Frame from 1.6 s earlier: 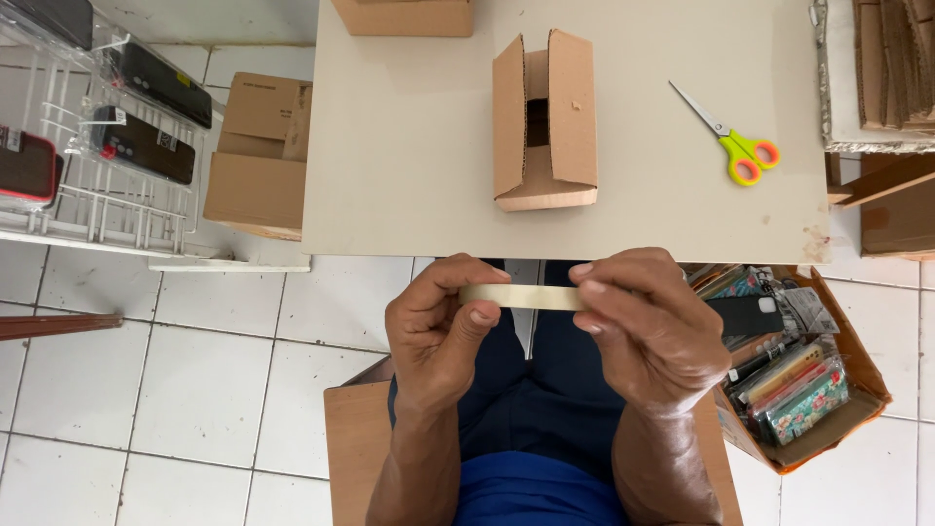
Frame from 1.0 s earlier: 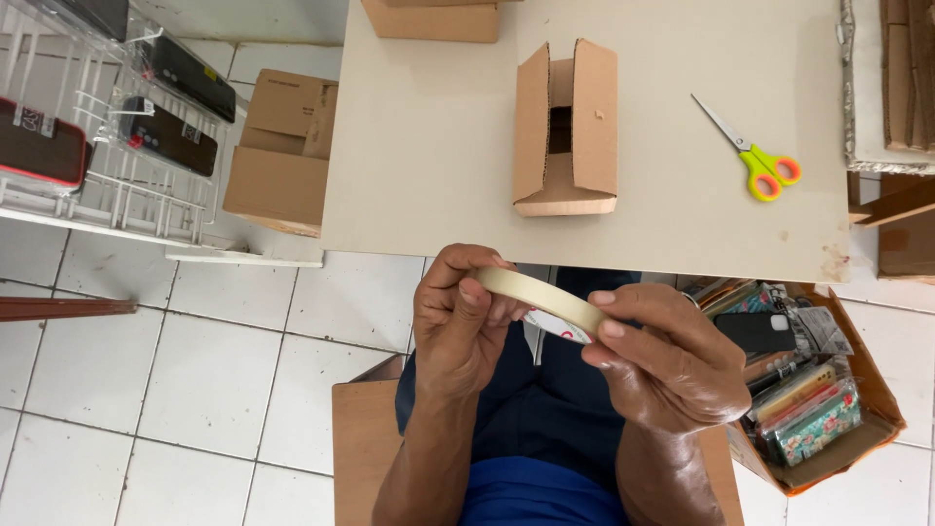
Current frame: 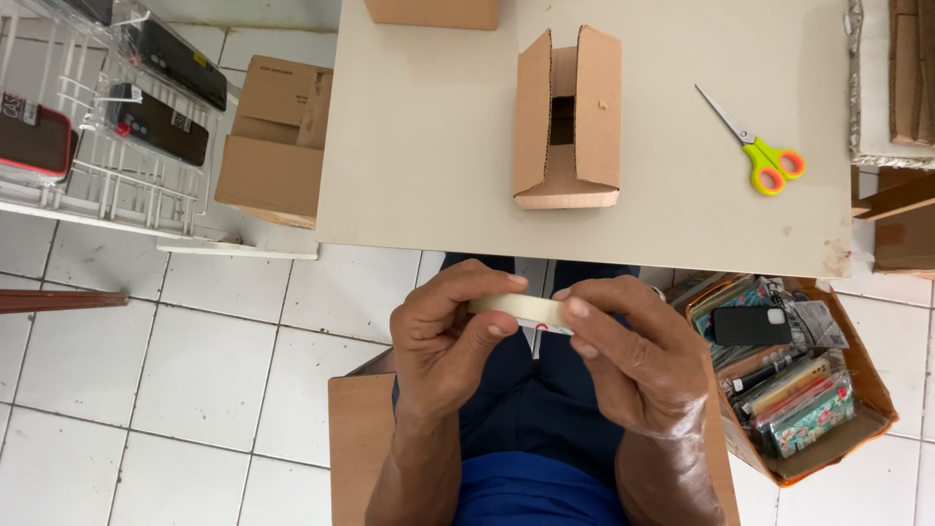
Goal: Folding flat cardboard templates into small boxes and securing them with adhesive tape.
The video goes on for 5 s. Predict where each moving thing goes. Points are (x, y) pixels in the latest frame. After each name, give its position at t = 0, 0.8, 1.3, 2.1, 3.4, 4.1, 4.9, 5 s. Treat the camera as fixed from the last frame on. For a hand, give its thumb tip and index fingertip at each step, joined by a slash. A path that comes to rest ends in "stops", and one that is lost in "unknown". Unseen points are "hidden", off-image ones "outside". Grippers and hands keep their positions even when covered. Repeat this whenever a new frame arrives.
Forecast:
roll of clear tape: (526, 310) (551, 306) (561, 255) (562, 246) (569, 244) (540, 314) (526, 302) (543, 289)
left hand: (512, 315)/(519, 286) (499, 296)/(512, 280) (567, 325)/(570, 283) (565, 316)/(591, 306) (565, 313)/(576, 290) (502, 310)/(518, 298) (497, 306)/(503, 289) (505, 305)/(517, 294)
right hand: (585, 332)/(570, 307) (571, 318)/(598, 309) (583, 296)/(609, 261) (596, 310)/(621, 272) (586, 296)/(604, 261) (571, 318)/(576, 307) (561, 294)/(554, 278) (575, 282)/(568, 267)

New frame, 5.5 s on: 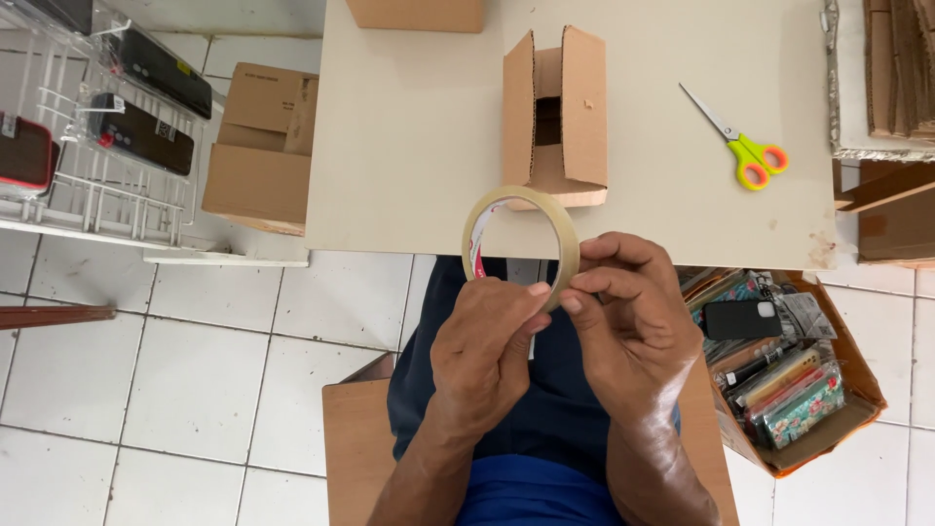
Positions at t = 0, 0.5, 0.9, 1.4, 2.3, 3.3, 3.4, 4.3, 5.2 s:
roll of clear tape: (520, 248) (527, 264) (529, 340) (525, 349) (524, 326) (549, 388) (549, 387) (556, 371) (563, 376)
left hand: (546, 306)/(542, 281) (539, 312)/(559, 298) (518, 329)/(521, 306) (506, 318)/(503, 306) (495, 298)/(497, 287) (552, 381)/(542, 368) (548, 381)/(531, 373) (558, 359)/(559, 335) (556, 368)/(498, 378)
right hand: (569, 281)/(578, 278) (565, 285)/(581, 254) (531, 349)/(538, 327) (532, 358)/(551, 339) (529, 315)/(535, 294) (573, 310)/(561, 245) (572, 309)/(560, 246) (590, 299)/(582, 236) (583, 307)/(571, 247)

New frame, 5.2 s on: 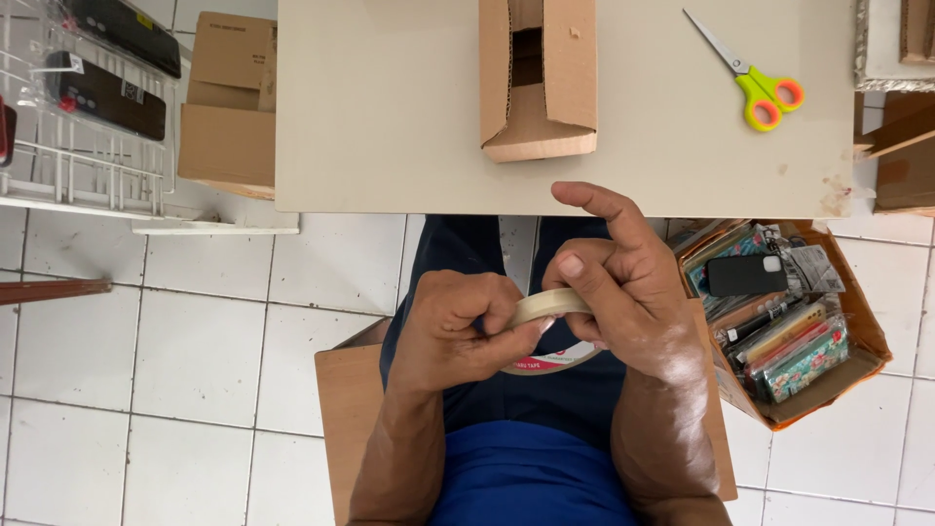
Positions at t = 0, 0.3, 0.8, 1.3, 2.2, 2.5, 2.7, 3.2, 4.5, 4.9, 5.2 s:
roll of clear tape: (548, 329) (545, 330) (547, 322) (558, 264) (558, 289) (545, 270) (526, 250) (504, 245) (497, 244) (501, 249) (514, 260)
left hand: (541, 321)/(478, 332) (540, 320)/(538, 303) (544, 311)/(511, 307) (552, 250)/(553, 229) (570, 320)/(535, 292) (551, 322)/(536, 217) (566, 314)/(537, 204) (559, 297)/(544, 221) (549, 295)/(534, 215) (548, 300)/(544, 219) (560, 311)/(532, 211)
right hand: (569, 254)/(557, 189) (565, 255)/(557, 186) (566, 245)/(559, 178) (595, 176)/(590, 108) (608, 210)/(612, 138) (620, 209)/(611, 175) (583, 253)/(582, 215) (569, 252)/(566, 241) (561, 249)/(557, 246) (574, 227)/(562, 240) (578, 232)/(570, 245)

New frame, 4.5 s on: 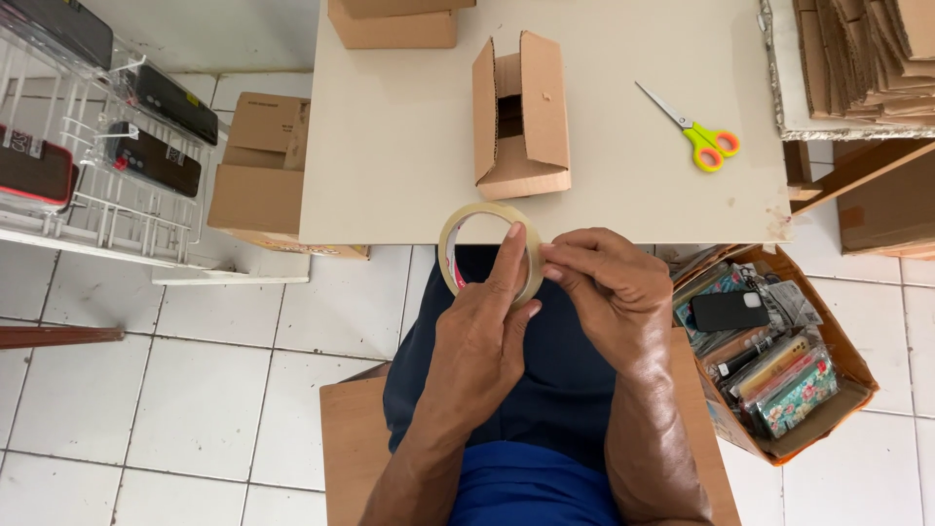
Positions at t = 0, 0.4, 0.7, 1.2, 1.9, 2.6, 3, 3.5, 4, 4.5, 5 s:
roll of clear tape: (489, 256) (493, 260) (504, 269) (514, 305) (504, 323) (517, 327) (519, 327) (524, 336) (529, 310) (531, 297) (535, 278)
yellow-green and orange scissors: (694, 131) (694, 131) (694, 131) (694, 131) (694, 131) (694, 131) (694, 131) (694, 131) (691, 128) (705, 128) (668, 213)
left hand: (535, 301)/(518, 228) (535, 304)/(526, 230) (545, 312)/(517, 227) (548, 350)/(532, 255) (541, 337)/(534, 276) (547, 351)/(547, 284) (550, 350)/(553, 280) (553, 356)/(554, 287) (553, 322)/(549, 254) (557, 295)/(553, 243) (559, 267)/(557, 226)
right hand: (542, 258)/(539, 254) (553, 241)/(543, 252) (555, 243)/(550, 254) (545, 273)/(540, 283) (552, 263)/(549, 276) (542, 274)/(546, 274) (546, 271)/(550, 273) (601, 228)/(597, 206) (708, 166)/(699, 150) (720, 156)/(730, 124) (698, 252)/(668, 228)

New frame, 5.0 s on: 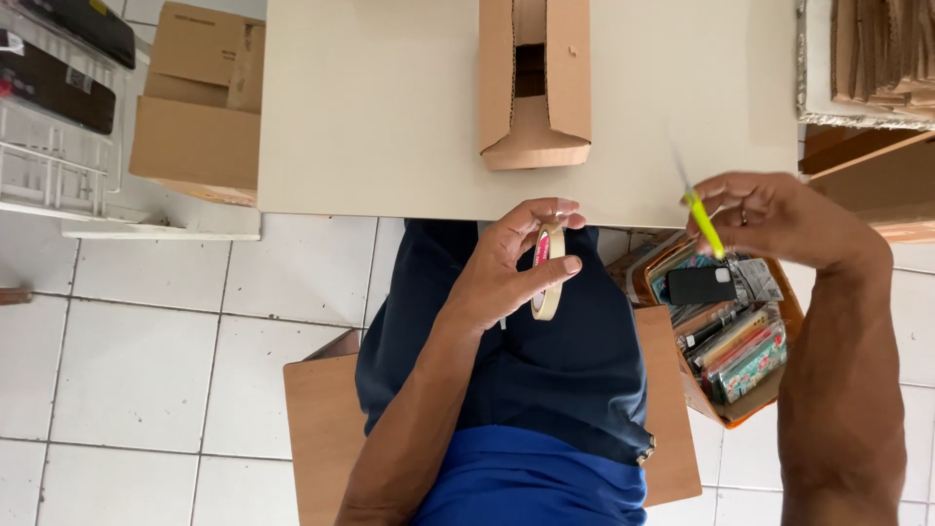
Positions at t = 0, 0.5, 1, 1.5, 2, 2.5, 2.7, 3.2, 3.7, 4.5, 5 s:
roll of clear tape: (548, 272) (545, 272) (548, 280) (549, 293) (548, 294) (551, 298) (551, 298) (549, 300) (549, 293) (707, 154) (699, 80)
yellow-green and orange scissors: (695, 205) (653, 253) (645, 266) (637, 264) (643, 266) (684, 162) (662, 142) stops
left hand: (577, 261)/(577, 213) (577, 265)/(572, 214) (574, 275)/(572, 217) (578, 296)/(578, 233) (579, 296)/(581, 231) (587, 308)/(591, 233) (586, 307)/(590, 231) (587, 313)/(590, 235) (587, 311)/(574, 208) (479, 207)/(493, 166) (480, 64)/(474, 32)
right hand: (710, 244)/(681, 216) (687, 287)/(645, 252) (681, 306)/(638, 269) (670, 290)/(633, 263) (669, 280)/(638, 265) (705, 190)/(704, 180) (691, 169)/(687, 161) (585, 235)/(576, 227) (658, 235)/(659, 205) (682, 206)/(758, 180) (680, 93)/(723, 66)

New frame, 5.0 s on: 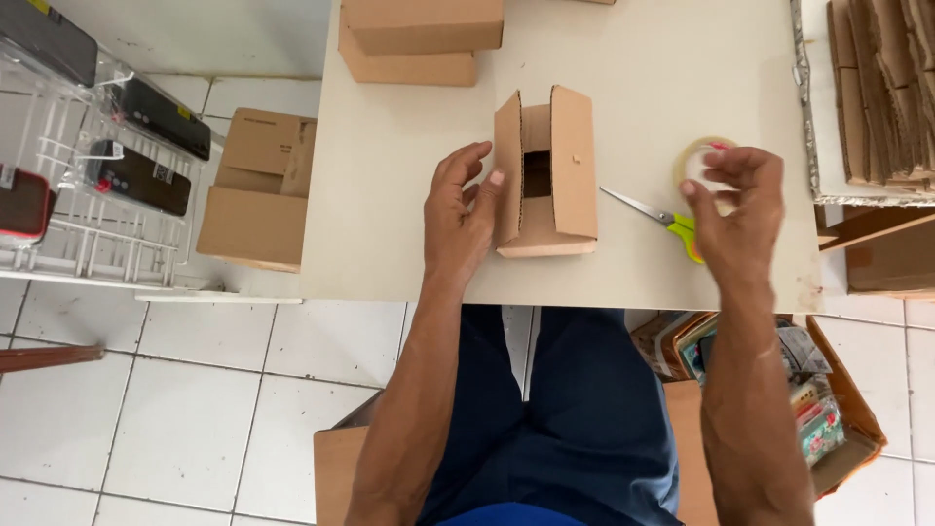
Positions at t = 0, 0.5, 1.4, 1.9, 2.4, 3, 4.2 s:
small brown cardboard box: (545, 172) (541, 174) (533, 185) (533, 191) (531, 193) stops
left hand: (494, 173)/(490, 143) (527, 171)/(512, 130) (524, 178)/(510, 146) (537, 192)/(528, 155) (539, 195)/(534, 165) (536, 194)/(533, 163) (538, 195)/(529, 158)
right hand: (687, 184)/(726, 162) (554, 161)/(611, 105) (545, 141)/(595, 83) (540, 164)/(578, 92) (540, 163)/(585, 94) (550, 111)/(544, 118) (531, 124)/(544, 137)

